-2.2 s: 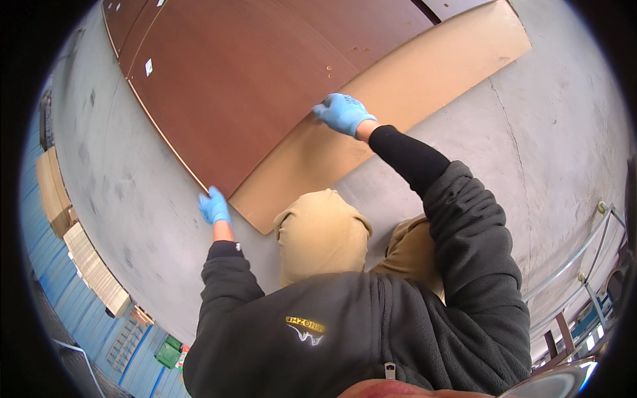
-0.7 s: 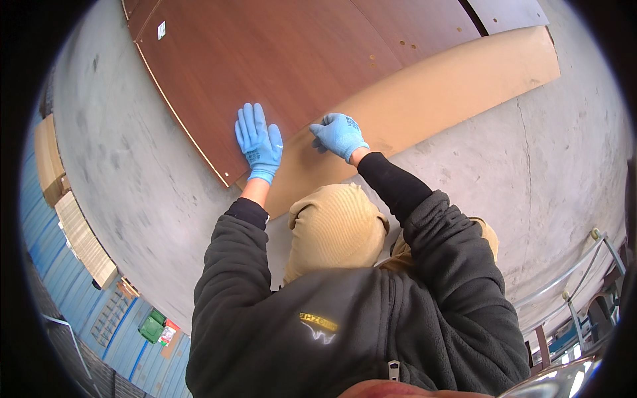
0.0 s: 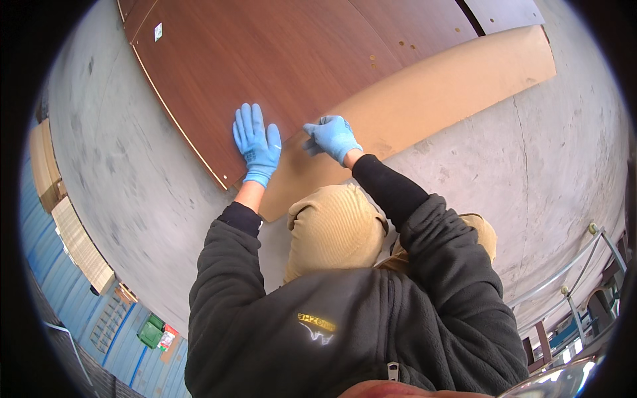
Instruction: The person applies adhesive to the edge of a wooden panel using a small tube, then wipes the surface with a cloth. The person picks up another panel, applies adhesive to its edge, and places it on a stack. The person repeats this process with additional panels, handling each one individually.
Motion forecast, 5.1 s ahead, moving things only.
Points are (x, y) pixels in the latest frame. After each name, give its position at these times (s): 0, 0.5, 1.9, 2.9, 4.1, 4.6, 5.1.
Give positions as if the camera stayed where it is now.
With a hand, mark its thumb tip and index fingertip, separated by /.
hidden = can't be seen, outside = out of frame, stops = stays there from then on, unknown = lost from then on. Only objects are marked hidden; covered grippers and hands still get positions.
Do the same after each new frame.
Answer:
left hand: (270, 122)/(254, 103) (337, 174)/(344, 145) (296, 332)/(280, 300) (582, 343)/(560, 316) unknown
right hand: (308, 126)/(312, 135) (359, 69)/(359, 80) (438, 323)/(429, 318) (604, 318)/(597, 307) unknown

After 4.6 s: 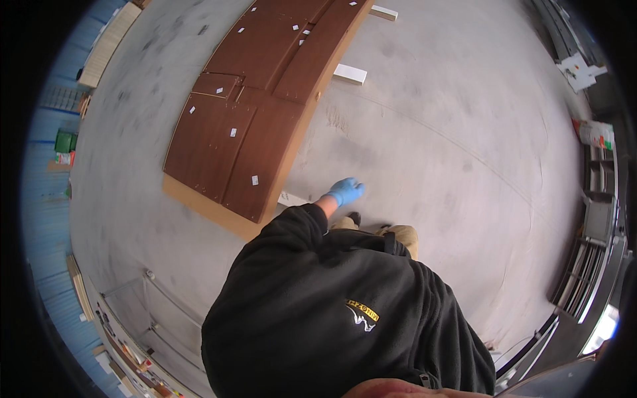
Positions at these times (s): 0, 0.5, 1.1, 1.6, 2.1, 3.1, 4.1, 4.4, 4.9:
left hand: (359, 186)/(354, 189) (365, 146)/(360, 156) (394, 58)/(388, 66) (405, 17)/(403, 23) outside outside outside outside outside
right hand: (420, 268)/(417, 270) (491, 167)/(490, 171) (482, 84)/(482, 87) (477, 37)/(480, 42) outside outside outside outside outside

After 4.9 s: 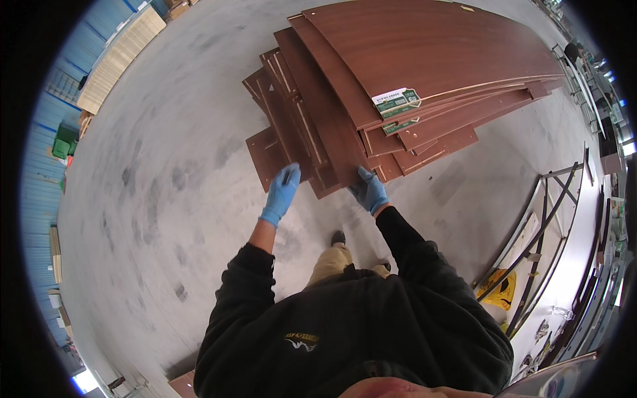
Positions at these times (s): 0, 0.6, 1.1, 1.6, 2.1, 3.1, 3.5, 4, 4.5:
narrow brown wooden plank: (320, 107) (299, 122) (400, 136) (553, 237) (541, 290) (532, 319) (534, 313) (530, 314) (526, 318)
beige wiping cloth: (541, 331) (541, 331) (541, 331) (541, 331) (541, 331) (540, 331) (539, 330) (572, 233) (559, 281)
left hand: (296, 173)/(296, 167) (292, 132)/(297, 127) (416, 188)/(413, 170) (547, 234)/(546, 232) (557, 249)/(549, 254) (537, 304)/(527, 307) (550, 272)/(541, 272) (546, 265)/(541, 268) (548, 262)/(543, 265)
right hand: (359, 168)/(353, 165) (347, 202)/(344, 192) (458, 230)/(451, 218) (504, 314)/(497, 299) (499, 358)/(494, 350) (542, 323)/(546, 332) (544, 326)/(546, 331) (570, 235)/(569, 229) (558, 274)/(564, 275)

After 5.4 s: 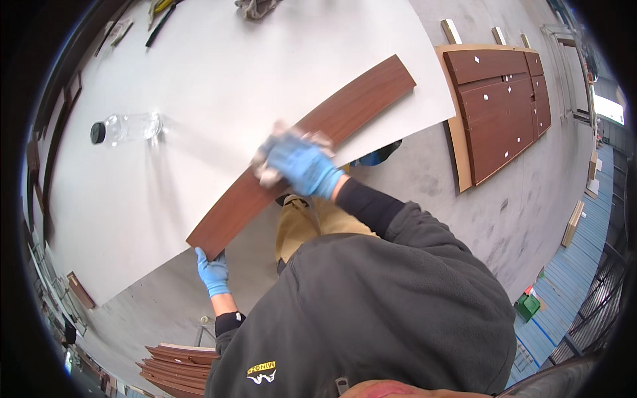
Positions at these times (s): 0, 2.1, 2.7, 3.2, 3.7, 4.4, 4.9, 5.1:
narrow brown wooden plank: (309, 139) (262, 178) (271, 168) (258, 184) (265, 177) (259, 184) stops
beige wiping cloth: (287, 154) (174, 264) (194, 261) (203, 236) (193, 258) (189, 252) (202, 244) (207, 248)
left hand: (195, 249)/(203, 238) (206, 252)/(190, 242) (210, 250)/(194, 241) (183, 261)/(208, 236) (204, 260)/(209, 235) (183, 264)/(210, 237) (180, 265)/(204, 237) (180, 265)/(203, 234)
right hand: (297, 165)/(281, 157) (184, 253)/(181, 248) (189, 268)/(181, 257) (199, 238)/(188, 229) (207, 248)/(199, 234) (195, 242)/(184, 231) (207, 256)/(192, 252) (218, 264)/(203, 262)

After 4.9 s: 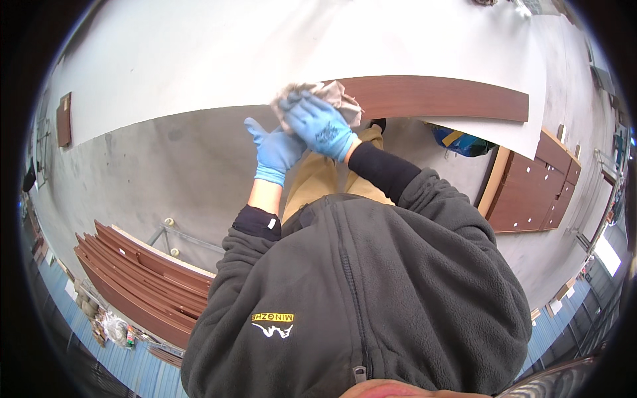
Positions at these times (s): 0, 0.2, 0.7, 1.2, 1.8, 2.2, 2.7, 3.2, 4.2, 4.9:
narrow brown wooden plank: (413, 97) (415, 96) (414, 95) (427, 108) (444, 113) (449, 111) (451, 100) (451, 82) (428, 75) (426, 79)
beige wiping cloth: (316, 105) (314, 114) (369, 144) (421, 144) (450, 133) (457, 129) (444, 120) (478, 82) (550, 63) (536, 58)
left hand: (244, 119)/(304, 105) (242, 120)/(301, 103) (263, 110)/(302, 107) (306, 134)/(303, 117) (310, 151)/(316, 152) (322, 161)/(324, 142) (339, 155)/(337, 143) (356, 136)/(348, 121) (319, 116)/(317, 117) (319, 127)/(321, 125)
right hand: (297, 126)/(282, 110) (302, 143)/(286, 129) (396, 125)/(371, 121) (431, 148)/(434, 137) (457, 138)/(464, 125) (466, 133)/(471, 122) (414, 144)/(430, 117) (460, 97)/(468, 75) (546, 60)/(543, 54) (536, 55)/(538, 50)

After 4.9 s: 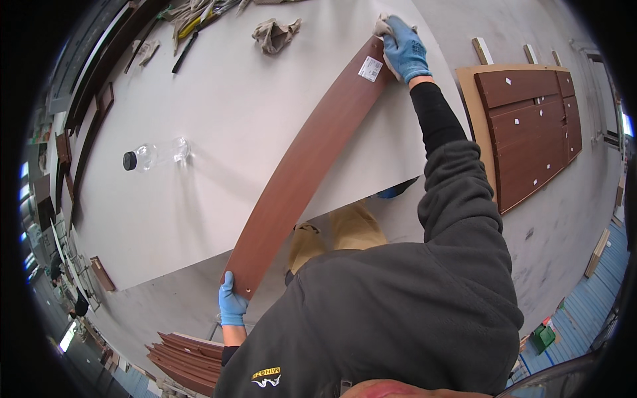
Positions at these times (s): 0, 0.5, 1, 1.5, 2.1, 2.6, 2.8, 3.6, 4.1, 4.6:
narrow brown wooden plank: (304, 161) (295, 181) (252, 221) (237, 231) (231, 233) (246, 222) (252, 215) (286, 171) (288, 157) (279, 145)
beige wiping cloth: (388, 38) (254, 241) (209, 277) (212, 262) (200, 257) (205, 272) (216, 258) (312, 100) (335, 81) (404, 84)
left hand: (227, 273)/(236, 263) (207, 270)/(235, 255) (184, 271)/(203, 259) (178, 272)/(207, 250) (175, 271)/(206, 248) (181, 273)/(201, 260) (181, 272)/(211, 251) (204, 259)/(223, 246) (188, 260)/(206, 249) (170, 269)/(190, 249)
right hand: (385, 34)/(383, 24) (251, 252)/(231, 238) (201, 287)/(193, 279) (204, 268)/(193, 266) (197, 259)/(192, 247) (213, 290)/(195, 287) (226, 271)/(208, 268) (313, 108)/(300, 96) (351, 85)/(340, 71) (420, 68)/(415, 62)

